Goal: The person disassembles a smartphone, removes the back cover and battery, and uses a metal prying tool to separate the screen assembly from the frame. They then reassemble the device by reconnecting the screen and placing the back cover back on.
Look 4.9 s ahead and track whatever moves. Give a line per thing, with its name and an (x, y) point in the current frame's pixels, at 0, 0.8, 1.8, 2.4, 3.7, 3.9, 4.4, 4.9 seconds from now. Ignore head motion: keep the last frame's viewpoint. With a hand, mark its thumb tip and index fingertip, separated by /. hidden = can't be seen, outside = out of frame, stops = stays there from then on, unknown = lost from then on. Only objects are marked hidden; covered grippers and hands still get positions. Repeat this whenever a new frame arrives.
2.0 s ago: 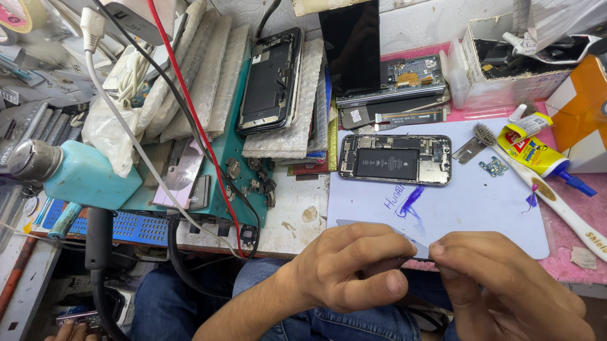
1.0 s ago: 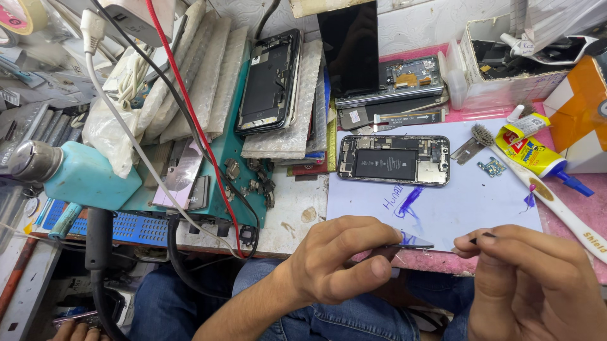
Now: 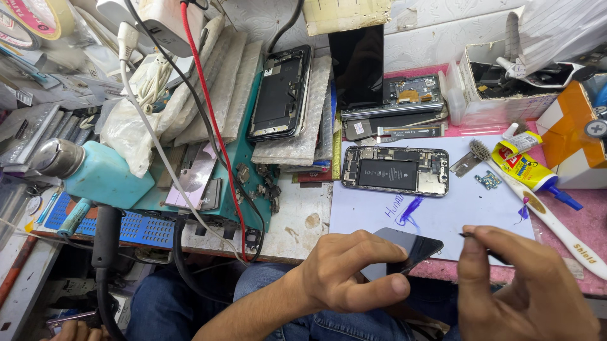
black phone screen assembly: (396, 254) (388, 231) (399, 236) (392, 228) (400, 219) stops
small metal prying blade: (471, 237) (455, 236) (456, 233) (510, 257) (418, 261) (415, 263) (421, 257) (430, 245)
left hand: (406, 276)/(410, 276) (392, 251)/(396, 233) (396, 257)/(401, 239) (366, 232)/(376, 213) (394, 256)/(386, 250) (397, 257)/(386, 251) stops
right hand: (468, 243)/(483, 237) (455, 246)/(479, 231) (456, 239)/(472, 230) (480, 241)/(522, 217) (416, 267)/(436, 253) (415, 269)/(431, 256) (420, 263)/(435, 245) (433, 251)/(446, 238)

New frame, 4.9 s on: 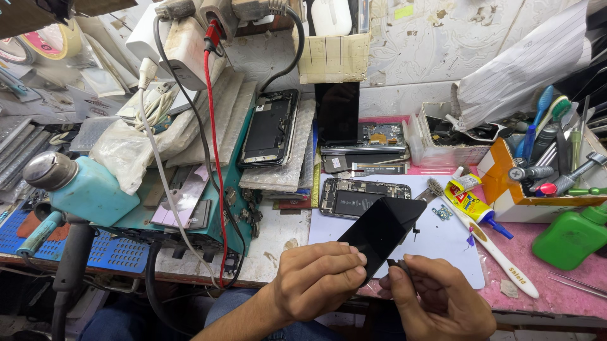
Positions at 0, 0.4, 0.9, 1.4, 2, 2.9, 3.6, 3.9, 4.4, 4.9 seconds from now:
black phone screen assembly: (374, 240) (376, 241) (381, 244) (383, 246) (383, 246) (384, 250) (383, 248) stops
small metal prying blade: (396, 263) (405, 257) (414, 255) (405, 262) (412, 252) (415, 251) (421, 246) (414, 246) (413, 248) (419, 252)
left hand: (366, 271)/(361, 269) (366, 274)/(361, 274) (365, 280)/(357, 280) (363, 282)/(358, 281) (365, 283)/(357, 283) (363, 282)/(356, 281) (363, 282)/(356, 282) (363, 280)/(355, 280) (362, 279)/(356, 281) (363, 298)/(362, 292)
right hand: (398, 269)/(409, 257) (406, 264)/(415, 253) (414, 260)/(424, 250) (410, 266)/(414, 257) (413, 259)/(417, 252) (417, 256)/(420, 249) (424, 249)/(428, 244) (417, 252)/(421, 245) (418, 251)/(421, 245) (425, 255)/(425, 251)

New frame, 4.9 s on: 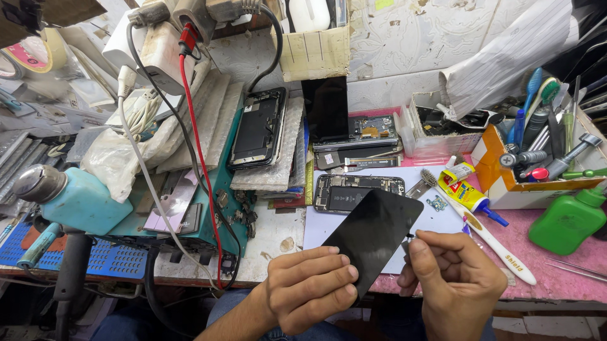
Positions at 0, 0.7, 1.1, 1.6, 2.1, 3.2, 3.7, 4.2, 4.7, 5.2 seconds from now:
black phone screen assembly: (368, 242) (374, 280) (355, 300) (354, 294) (352, 293) (404, 251) (392, 247) (372, 242) (348, 259) (352, 255)
small metal prying blade: (411, 242) (488, 277) (414, 300) (391, 300) (389, 295) hidden hidden (415, 232) hidden hidden
left hand: (355, 292)/(353, 286) (335, 269)/(332, 247) (331, 265)/(340, 236) (345, 258)/(362, 239) (341, 255)/(356, 234) (369, 334)/(367, 252) (365, 311)/(372, 280) (363, 267)/(335, 207) (344, 282)/(328, 219) (344, 291)/(324, 241)
right hand: (417, 245)/(417, 241) (440, 285)/(430, 256) (407, 320)/(407, 314) (385, 337)/(386, 327) (386, 334)/(385, 320) (422, 232)/(402, 229) (409, 239)/(384, 236) (402, 244)/(404, 232) (361, 290)/(364, 259) (371, 290)/(375, 265)

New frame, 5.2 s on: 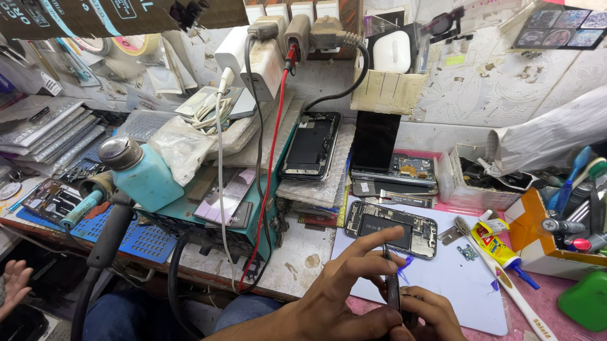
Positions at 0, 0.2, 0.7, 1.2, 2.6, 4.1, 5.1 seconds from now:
black phone screen assembly: (392, 286) (394, 291) (397, 300) (398, 300) (384, 297) (393, 289) (391, 291)
left hand: (396, 318)/(387, 267) (398, 324)/(387, 275) (387, 332)/(376, 287) (385, 327)/(377, 283) (392, 283)/(402, 257) (399, 280)/(398, 262) (400, 282)/(400, 261)
right hand: (395, 325)/(402, 301) (393, 332)/(398, 303) (402, 326)/(395, 314) (400, 321)/(400, 304) (420, 273)/(414, 262) (431, 270)/(421, 266) (430, 270)/(422, 268)

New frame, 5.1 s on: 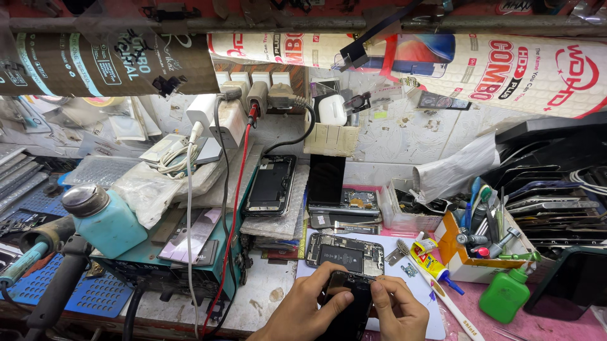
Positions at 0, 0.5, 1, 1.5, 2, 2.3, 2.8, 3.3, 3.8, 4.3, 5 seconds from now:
black phone screen assembly: (345, 308) (342, 304) (344, 298) (358, 292) (357, 289) (353, 281) (360, 279) (363, 278) (366, 287) (366, 288) (303, 254)
left hand: (350, 295)/(349, 278) (339, 279)/(336, 253) (338, 279)/(323, 241) (346, 292)/(328, 243) (345, 289)/(349, 270) (341, 279)/(344, 264) (344, 286)/(343, 255) (342, 286)/(343, 255) (353, 308)/(356, 254) outside/(363, 265) (277, 280)/(330, 240)
right hand: (376, 286)/(370, 286) (373, 288)/(361, 293) (372, 288)/(364, 290) (389, 283)/(379, 277) (393, 285)/(380, 280) (383, 285)/(372, 283) (390, 283)/(376, 277) (398, 294)/(386, 284) (380, 309)/(381, 294) (374, 306)/(372, 292) (362, 327)/(354, 315)

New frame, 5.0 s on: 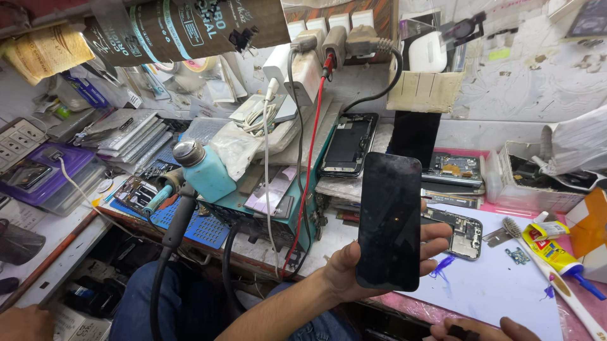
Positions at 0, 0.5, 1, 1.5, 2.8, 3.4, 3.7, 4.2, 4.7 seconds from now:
black phone screen assembly: (390, 222) (392, 243) (399, 245) (404, 247) (413, 251) (409, 248) (409, 248) (406, 245) (393, 238)
small metal prying blade: (462, 332) (447, 310) (442, 285) (438, 284) (422, 289) (441, 277) (420, 286) (441, 299) (436, 291)
left hand: (357, 245)/(425, 209) (383, 292)/(424, 210) (392, 300)/(428, 219) (400, 300)/(432, 220) (418, 312)/(439, 228) (411, 312)/(432, 222) (411, 314)/(434, 223) (411, 307)/(426, 216) (417, 297)/(407, 202)
right hand: (456, 308)/(448, 293) (450, 324)/(465, 301) (441, 300)/(447, 286) (440, 294)/(447, 279) (429, 297)/(436, 280) (434, 292)/(440, 275) (430, 293)/(435, 277) (450, 310)/(454, 291) (440, 300)/(450, 292)

